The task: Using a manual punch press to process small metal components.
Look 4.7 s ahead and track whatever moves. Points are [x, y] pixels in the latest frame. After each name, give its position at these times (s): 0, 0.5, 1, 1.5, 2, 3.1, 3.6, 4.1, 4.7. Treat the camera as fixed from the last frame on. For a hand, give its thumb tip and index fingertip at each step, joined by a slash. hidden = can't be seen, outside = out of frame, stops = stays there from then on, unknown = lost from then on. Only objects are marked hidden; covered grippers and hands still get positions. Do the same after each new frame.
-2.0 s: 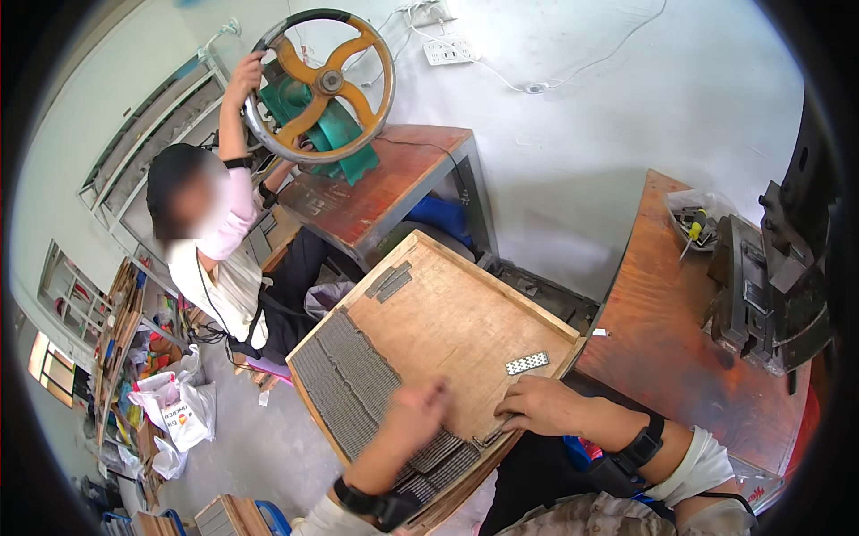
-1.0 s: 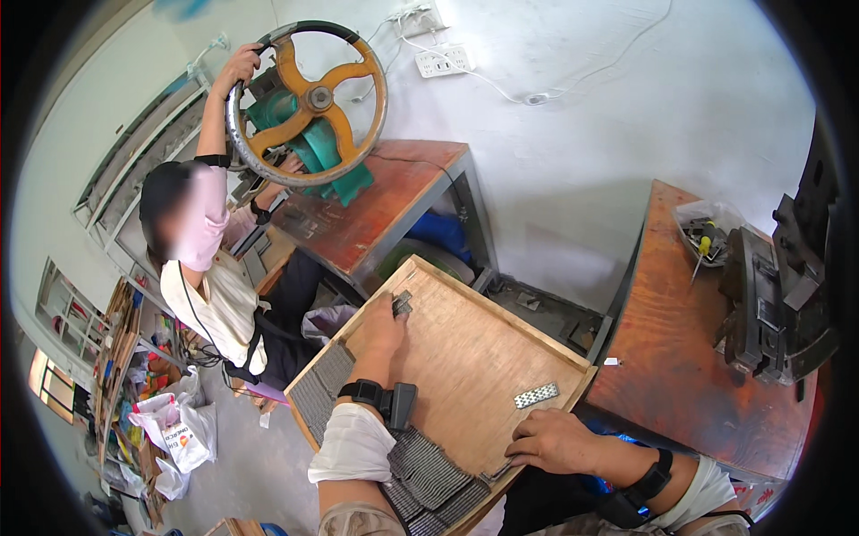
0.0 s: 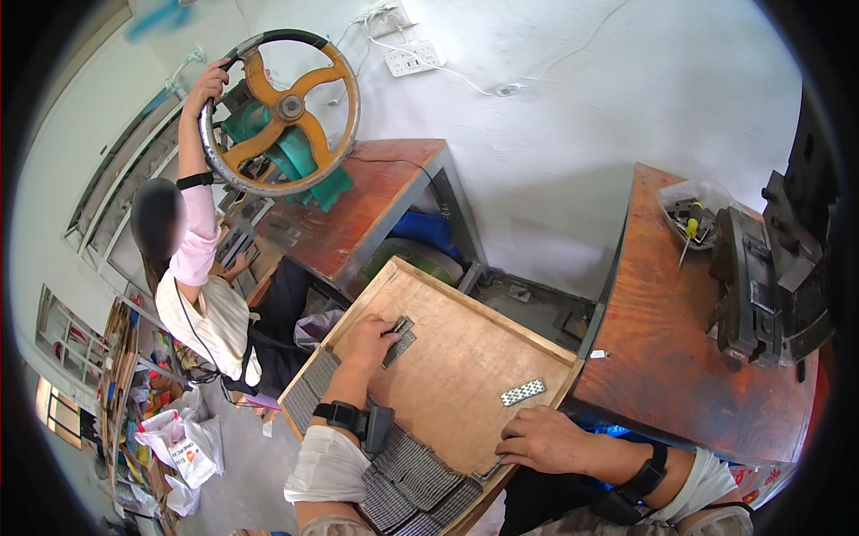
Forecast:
bunch of metal watch band strips: [399, 339] [392, 338] [401, 340] [495, 445] [490, 456] [475, 432] [473, 457] stops
short metal watch band piece: hidden hidden hidden hidden hidden [510, 396] [548, 374] stops
left hand: [397, 337]/[392, 325] [388, 333]/[386, 324] [399, 349]/[393, 338] [487, 452]/[488, 432] [486, 469]/[485, 432] [471, 443]/[469, 422] [481, 465]/[475, 440] [338, 367]/[313, 355] [339, 358]/[329, 342]
right hand: [505, 464]/[504, 452] [503, 465]/[499, 451] [502, 464]/[503, 453] [514, 461]/[503, 437] [512, 449]/[490, 430] [521, 420]/[516, 403] [498, 450]/[474, 429] [497, 468]/[480, 448] [496, 464]/[482, 445]

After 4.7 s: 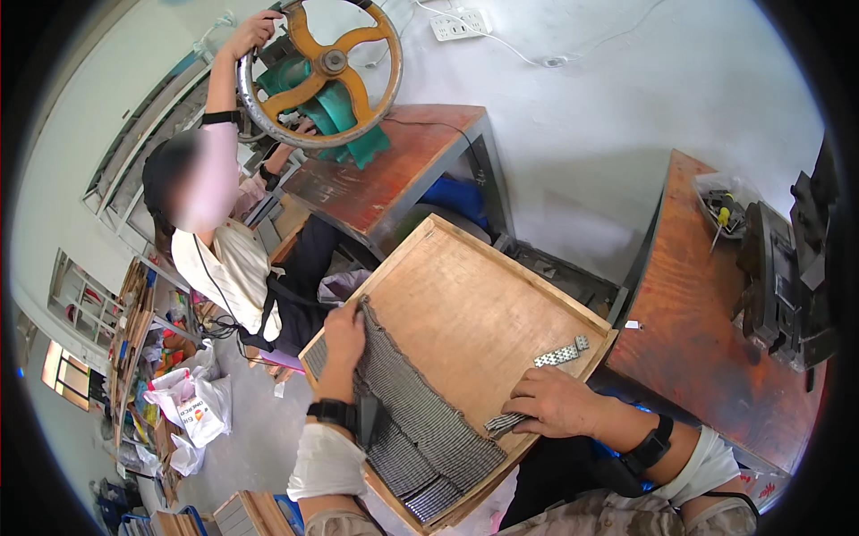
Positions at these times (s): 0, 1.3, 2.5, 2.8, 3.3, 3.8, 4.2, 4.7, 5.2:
bunch of metal watch band strips: [505, 423] [502, 422] [494, 422] [499, 421] [494, 419] [689, 396] [707, 384] [700, 381] [709, 377]
small bunch of metal watch band strips: [360, 307] [362, 300] [358, 293] [406, 279] [446, 290] [702, 355] hidden hidden hidden
left hand: [364, 315]/[355, 298] [351, 303]/[364, 293] [353, 298]/[358, 286] [401, 285]/[407, 272] [449, 299]/[447, 289] [692, 356]/[701, 339] [702, 400]/[709, 368] [683, 404]/[694, 372] [694, 390]/[711, 351]
right hand: [519, 432]/[508, 412] [516, 434]/[506, 413] [510, 435]/[500, 411] [513, 434]/[500, 410] [509, 429]/[498, 408] [692, 415]/[693, 390] [701, 400]/[722, 352] stops

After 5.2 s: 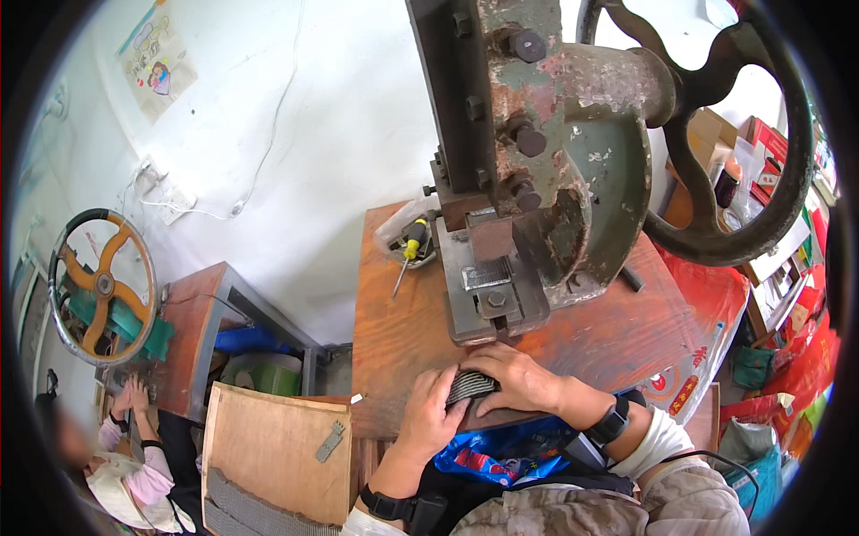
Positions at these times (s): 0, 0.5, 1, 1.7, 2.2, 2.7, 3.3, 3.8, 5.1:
bunch of metal watch band strips: [471, 386] [470, 386] [468, 381] [454, 386] [458, 388] [457, 384] [490, 361] [498, 348] [500, 346]
left hand: [466, 403]/[454, 368] [470, 402]/[456, 372] [471, 400]/[457, 366] [459, 404]/[436, 370] [459, 405]/[440, 374] [462, 398]/[446, 369] [475, 378]/[455, 346] [477, 369]/[457, 335] [479, 366]/[462, 334]
right hand: [481, 404]/[465, 366] [485, 392]/[476, 351] [483, 394]/[481, 361] [480, 396]/[467, 370] [474, 397]/[476, 372] [472, 401]/[452, 355] [504, 382]/[483, 330] [511, 365]/[488, 327] [507, 364]/[486, 326]

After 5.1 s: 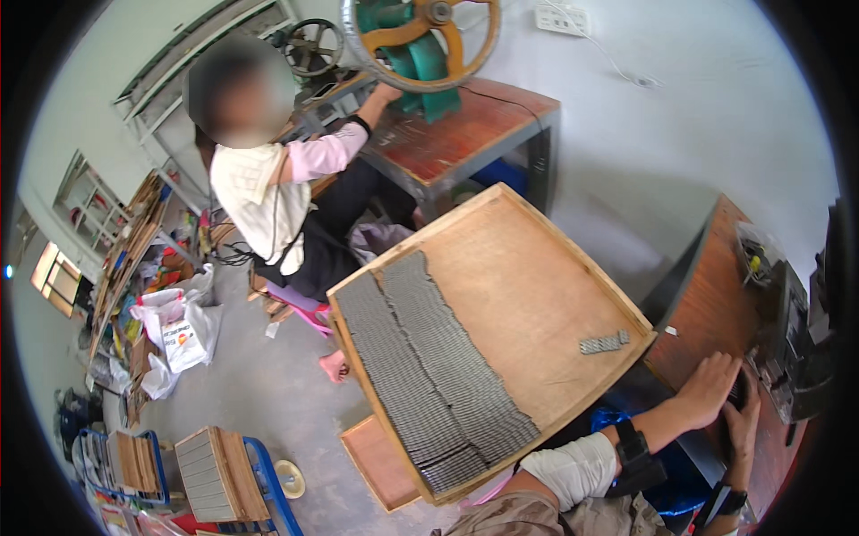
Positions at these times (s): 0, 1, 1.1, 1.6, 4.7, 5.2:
bunch of metal watch band strips: [738, 390] [718, 385] [720, 386] [776, 316] [786, 344] [782, 333]
left hand: [719, 389]/[734, 357] [705, 395]/[719, 370] [705, 396]/[719, 371] [774, 330]/[773, 311] [777, 362]/[789, 331] [784, 341]/[783, 319]
right hand: [725, 406]/[740, 367] [720, 426]/[746, 392] [725, 429]/[749, 398] [720, 429]/[738, 407] unknown

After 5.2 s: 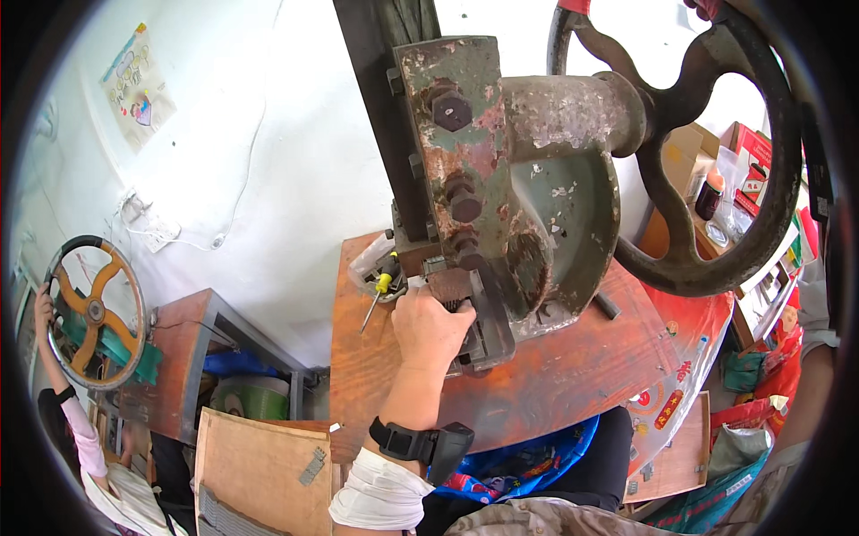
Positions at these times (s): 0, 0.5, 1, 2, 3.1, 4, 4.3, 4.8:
bunch of metal watch band strips: [452, 303] [412, 391] [470, 416] [461, 475] hidden hidden hidden hidden
left hand: [463, 305]/[444, 291] [416, 408]/[404, 387] [473, 430]/[452, 400] [461, 459]/[484, 458] [208, 489]/[200, 481] [206, 496]/[203, 491] [215, 509]/[205, 493] [213, 510]/[205, 492]

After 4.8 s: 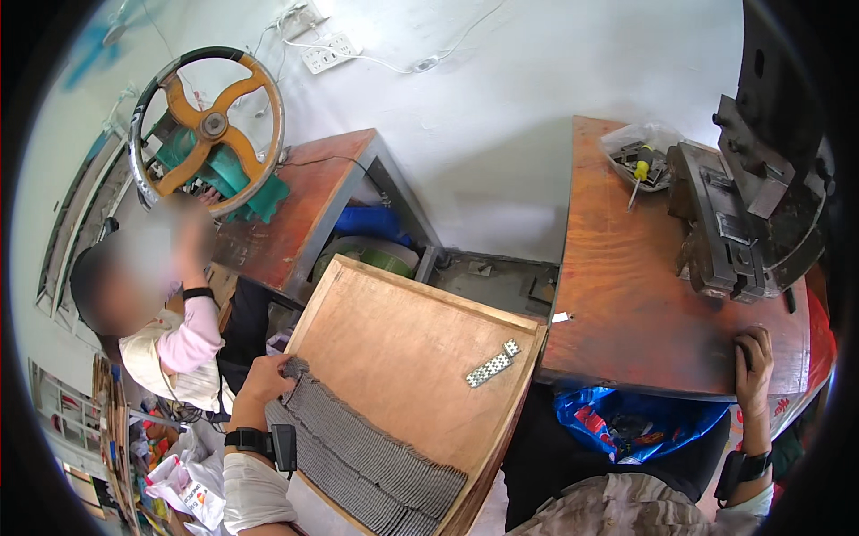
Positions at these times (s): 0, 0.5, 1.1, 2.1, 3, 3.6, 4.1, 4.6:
bunch of metal watch band strips: [295, 368] [327, 334] [415, 308] [688, 346] [692, 229] [706, 224] [715, 226] [717, 229]
left hand: [295, 384]/[293, 358] [329, 341]/[322, 316] [426, 332]/[418, 291] [676, 365]/[684, 318] [701, 250]/[680, 215] [695, 198]/[697, 185] [691, 209]/[693, 187] [696, 216]/[696, 186]
right hand: [742, 350]/[743, 342] [743, 350]/[744, 342] [731, 352]/[734, 343] [685, 372]/[700, 308] [697, 367]/[704, 331] [711, 359]/[718, 329] [732, 247]/[742, 215] [716, 246]/[737, 202]

